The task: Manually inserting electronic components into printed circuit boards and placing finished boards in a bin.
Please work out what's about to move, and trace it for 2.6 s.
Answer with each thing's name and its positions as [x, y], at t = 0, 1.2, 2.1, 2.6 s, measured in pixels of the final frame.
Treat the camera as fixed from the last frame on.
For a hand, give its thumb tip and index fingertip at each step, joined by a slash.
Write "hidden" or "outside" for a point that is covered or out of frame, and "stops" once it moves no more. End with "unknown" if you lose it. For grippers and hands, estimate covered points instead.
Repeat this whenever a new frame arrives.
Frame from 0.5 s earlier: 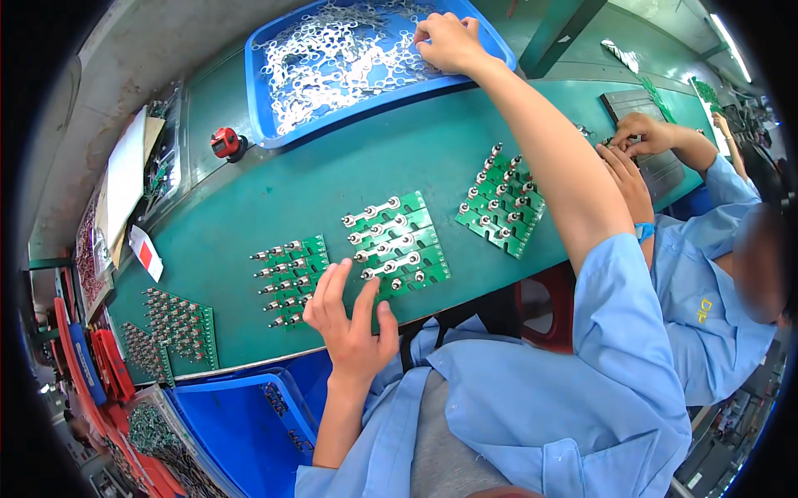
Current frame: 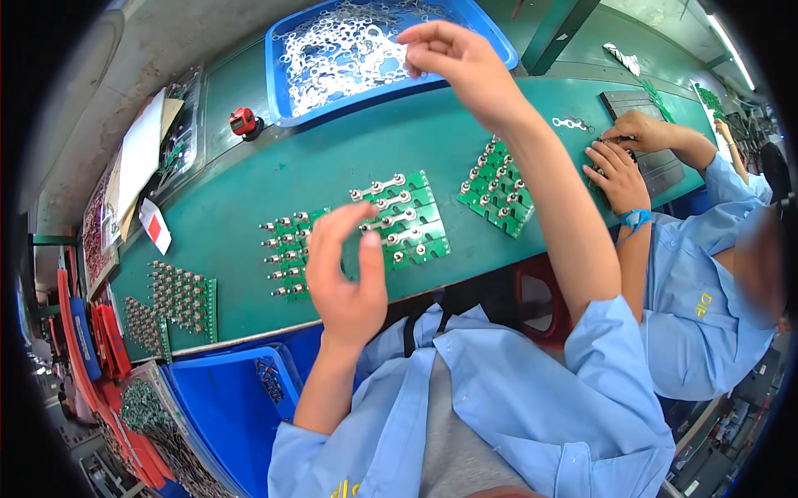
flat metal three-ring bracket: [401, 56] [402, 294] [378, 260] [375, 258]
left hand: [384, 242]/[383, 212] [385, 313]/[386, 311] [363, 272]/[361, 254] [363, 270]/[361, 250]
right hand: [411, 57]/[398, 47] [432, 283]/[427, 278] [405, 252]/[409, 250] [402, 253]/[405, 250]

